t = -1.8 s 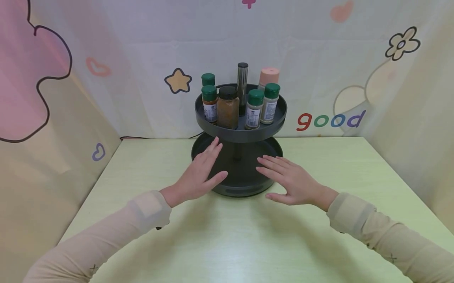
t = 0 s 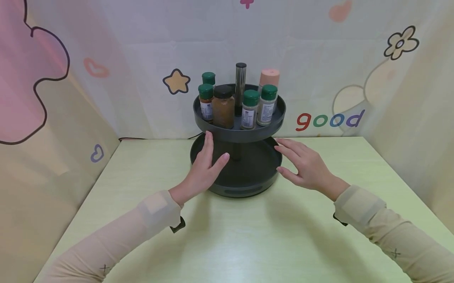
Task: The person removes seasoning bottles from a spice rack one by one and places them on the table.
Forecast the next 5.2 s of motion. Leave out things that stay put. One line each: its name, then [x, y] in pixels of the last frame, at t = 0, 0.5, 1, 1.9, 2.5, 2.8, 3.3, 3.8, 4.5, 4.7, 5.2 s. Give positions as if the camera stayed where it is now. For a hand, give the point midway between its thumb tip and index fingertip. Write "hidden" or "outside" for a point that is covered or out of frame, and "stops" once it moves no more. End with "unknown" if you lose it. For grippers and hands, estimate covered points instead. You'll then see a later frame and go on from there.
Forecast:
clear bottle with pink cap: [268, 83] [268, 83] [268, 83] [268, 83] [268, 83] [268, 83] [268, 83] [268, 83] [268, 83] [268, 83] [268, 102]
left hand: [221, 142] [218, 138] [215, 134] [209, 126] unknown
right hand: [274, 157] [276, 155] [278, 151] [280, 141] [278, 130] [278, 123] [277, 113] [277, 105] [275, 99] [275, 98] [274, 94]

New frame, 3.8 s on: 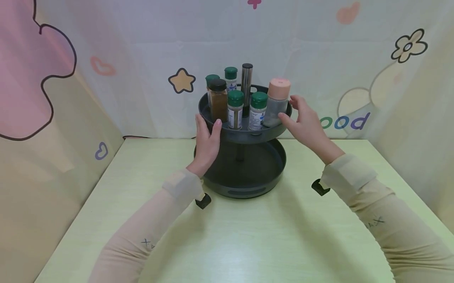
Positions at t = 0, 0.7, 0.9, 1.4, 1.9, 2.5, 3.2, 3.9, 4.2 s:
clear bottle with pink cap: [276, 103] [276, 103] [276, 103] [276, 103] [275, 103] [275, 103] [275, 102] [278, 97] [279, 94]
right hand: [283, 107] [280, 100] [281, 99] [280, 95] [276, 96] [274, 100] [274, 100] [276, 94] [276, 92]

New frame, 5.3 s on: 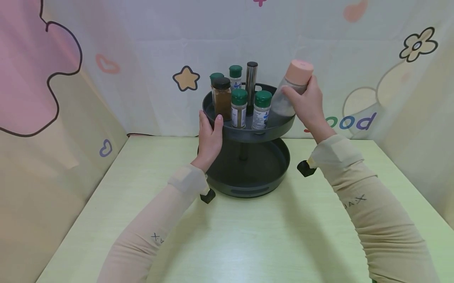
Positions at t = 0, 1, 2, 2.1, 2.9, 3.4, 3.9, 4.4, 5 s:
clear bottle with pink cap: [292, 88] [299, 90] [296, 106] [295, 109] [289, 126] [285, 136] [279, 148] [275, 160] [271, 170]
right hand: [289, 83] [295, 85] [292, 100] [291, 102] [286, 118] [283, 127] [277, 139] [272, 153] [268, 163]

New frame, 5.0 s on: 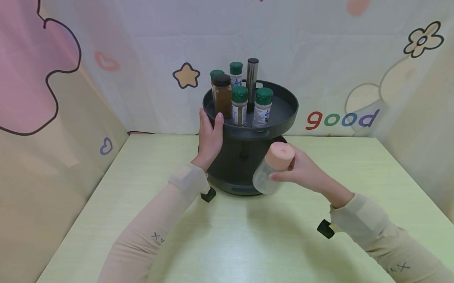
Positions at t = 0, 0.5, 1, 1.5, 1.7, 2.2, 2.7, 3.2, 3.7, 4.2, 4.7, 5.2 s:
clear bottle with pink cap: [272, 168] [270, 175] [266, 185] [264, 190] [262, 193] [260, 195] [260, 198] stops
right hand: [269, 162] [267, 169] [264, 178] [261, 184] [260, 185] [258, 188] [258, 192] [256, 194] [256, 194] [256, 194] [257, 189] [259, 184]

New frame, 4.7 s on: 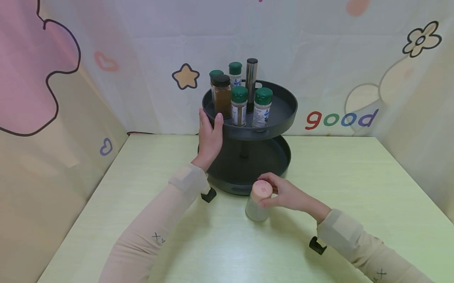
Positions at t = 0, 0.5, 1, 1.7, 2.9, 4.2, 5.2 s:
right hand: [257, 189] [258, 185] [258, 177] [259, 163] [265, 139] [274, 110] [265, 108]

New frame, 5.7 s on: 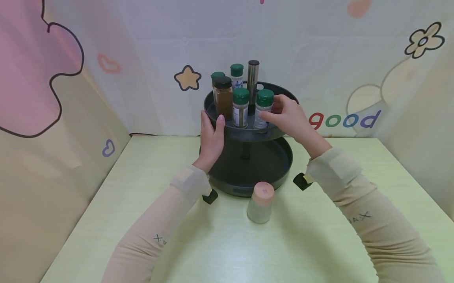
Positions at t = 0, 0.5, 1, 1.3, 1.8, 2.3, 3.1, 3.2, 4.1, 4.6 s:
green-capped bottle of pale seasoning: [263, 109] [264, 110] [264, 110] [264, 109] [264, 109] [266, 107] [269, 104] [270, 103] [272, 99] [276, 99]
right hand: [263, 110] [263, 109] [261, 111] [261, 111] [261, 110] [264, 107] [266, 101] [265, 100] [267, 96] [273, 95]

